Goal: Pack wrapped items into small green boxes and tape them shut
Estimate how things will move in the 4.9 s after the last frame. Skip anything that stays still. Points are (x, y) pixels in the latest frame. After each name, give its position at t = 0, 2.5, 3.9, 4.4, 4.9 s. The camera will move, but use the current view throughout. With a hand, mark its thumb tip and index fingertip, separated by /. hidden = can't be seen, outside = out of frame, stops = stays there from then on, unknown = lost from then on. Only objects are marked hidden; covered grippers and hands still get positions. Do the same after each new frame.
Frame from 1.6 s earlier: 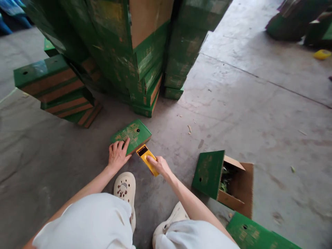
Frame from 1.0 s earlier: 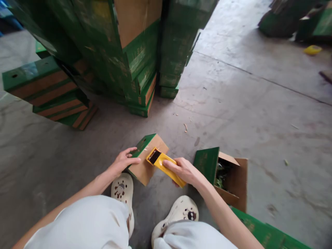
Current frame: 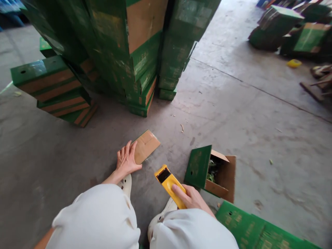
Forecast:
yellow tape dispenser: (171, 185) (156, 164) (215, 170) (185, 160) (183, 157)
small green cardboard box: (144, 147) (44, 62) stops
small green cardboard box: (211, 173) (211, 173) (211, 173) (165, 167) (162, 169)
right hand: (172, 185)/(177, 197) (157, 159)/(160, 170) (210, 174)/(210, 180) (171, 169)/(181, 169) (169, 164)/(178, 165)

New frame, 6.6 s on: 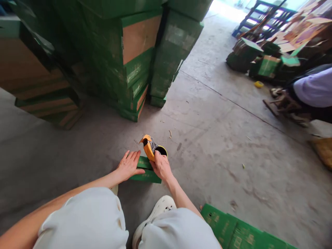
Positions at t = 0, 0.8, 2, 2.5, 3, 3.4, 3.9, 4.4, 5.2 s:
yellow tape dispenser: (152, 149) (152, 150) (153, 152) (151, 159) (150, 161) (146, 162) (141, 165) (141, 166) (146, 165)
small green cardboard box: (145, 171) (141, 170) (143, 171) (140, 168) (138, 168) (136, 169) (131, 167) stops
left hand: (144, 169)/(140, 152) (141, 183)/(144, 159) (140, 182)/(145, 160) (140, 181)/(146, 160) (136, 180)/(140, 163) (135, 179)/(138, 164) (119, 157)/(123, 157) (131, 158)/(133, 159) (133, 157)/(136, 157)
right hand: (152, 160)/(152, 157) (149, 167)/(150, 155) (149, 162)/(153, 160) (154, 165)/(152, 162) (152, 166)/(152, 166) (145, 162)/(152, 168) (141, 164)/(150, 168) (140, 166)/(149, 169) (145, 163)/(154, 169)

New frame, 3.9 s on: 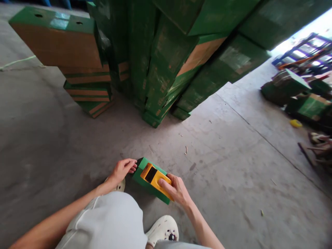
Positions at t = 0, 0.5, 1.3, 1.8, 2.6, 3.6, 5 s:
left hand: (136, 163)/(138, 163) (149, 169)/(148, 169) (153, 170)/(153, 169) (151, 170)/(153, 169) (150, 168)/(151, 170) (130, 157)/(130, 157) (138, 175)/(136, 157)
right hand: (159, 179)/(166, 187) (159, 182)/(165, 187) (164, 181)/(169, 188) (163, 184)/(170, 191) (161, 186)/(165, 191) (159, 184)/(171, 190) (159, 182)/(169, 191)

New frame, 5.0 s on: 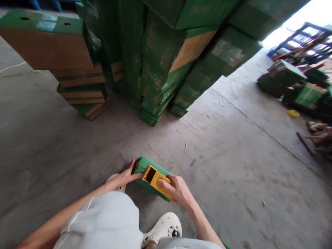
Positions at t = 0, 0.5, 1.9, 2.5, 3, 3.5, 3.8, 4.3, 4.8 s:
yellow tape dispenser: (158, 181) (159, 182) (191, 205) (189, 202) (223, 225) (182, 197) (194, 197) (177, 196) (182, 197)
small green cardboard box: (151, 179) (153, 177) (154, 181) (150, 179) (150, 179) (151, 179) (157, 177) stops
left hand: (138, 173)/(135, 156) (143, 186)/(147, 163) (153, 193)/(163, 171) (154, 198)/(172, 178) (154, 197)/(171, 178) (148, 194)/(165, 172) (152, 181)/(155, 159) (165, 179)/(163, 179) (150, 163)/(145, 163)
right hand: (158, 179)/(169, 187) (157, 182)/(167, 187) (189, 204)/(203, 212) (182, 199)/(196, 209) (214, 221)/(227, 232) (180, 194)/(185, 199) (193, 193)/(197, 207) (181, 198)/(182, 206) (184, 200)/(192, 208)

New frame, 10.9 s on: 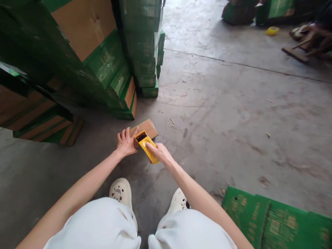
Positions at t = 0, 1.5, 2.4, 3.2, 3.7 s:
yellow tape dispenser: (147, 146) (167, 183) hidden (163, 153) (161, 156)
small green cardboard box: (143, 133) (143, 154) (133, 144) (136, 140) (85, 134)
left hand: (136, 150)/(136, 128) (136, 158)/(130, 140) (139, 158)/(142, 140) (134, 158)/(129, 148) (88, 146)/(80, 142)
right hand: (145, 143)/(147, 152) (166, 179)/(171, 190) unknown

